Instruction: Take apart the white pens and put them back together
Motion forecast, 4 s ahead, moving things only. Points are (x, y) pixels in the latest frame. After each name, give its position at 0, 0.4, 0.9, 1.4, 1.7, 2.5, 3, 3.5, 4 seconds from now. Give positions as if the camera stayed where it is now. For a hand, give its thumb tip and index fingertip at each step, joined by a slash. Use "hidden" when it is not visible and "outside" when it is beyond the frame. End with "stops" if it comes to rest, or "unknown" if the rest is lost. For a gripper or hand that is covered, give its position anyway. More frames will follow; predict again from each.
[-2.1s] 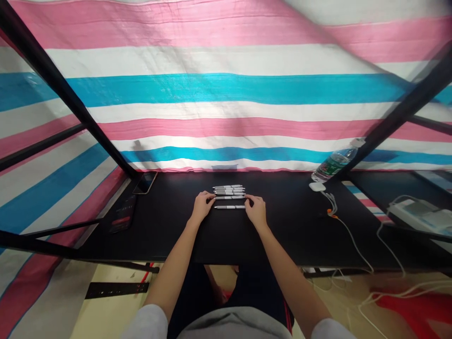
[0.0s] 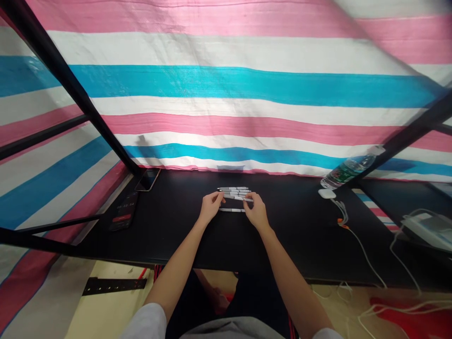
white pen: (237, 198) (236, 198) (236, 199) (237, 200) (236, 201) (240, 200) (238, 200) (243, 202) (252, 197)
left hand: (224, 192)/(226, 200) (228, 195)/(226, 198) (225, 193)/(220, 206) (231, 198)/(231, 198) (228, 196)/(225, 204) (211, 190)/(213, 192) (229, 196)/(230, 197) (220, 188)/(220, 191) (215, 186)/(216, 189)
right hand: (246, 201)/(244, 199) (243, 200)/(243, 200) (240, 201)/(235, 200) (239, 202)/(235, 198) (238, 203)/(234, 202) (240, 201)/(234, 197) (238, 203)/(232, 198) (240, 202)/(237, 198) (261, 189)/(246, 186)

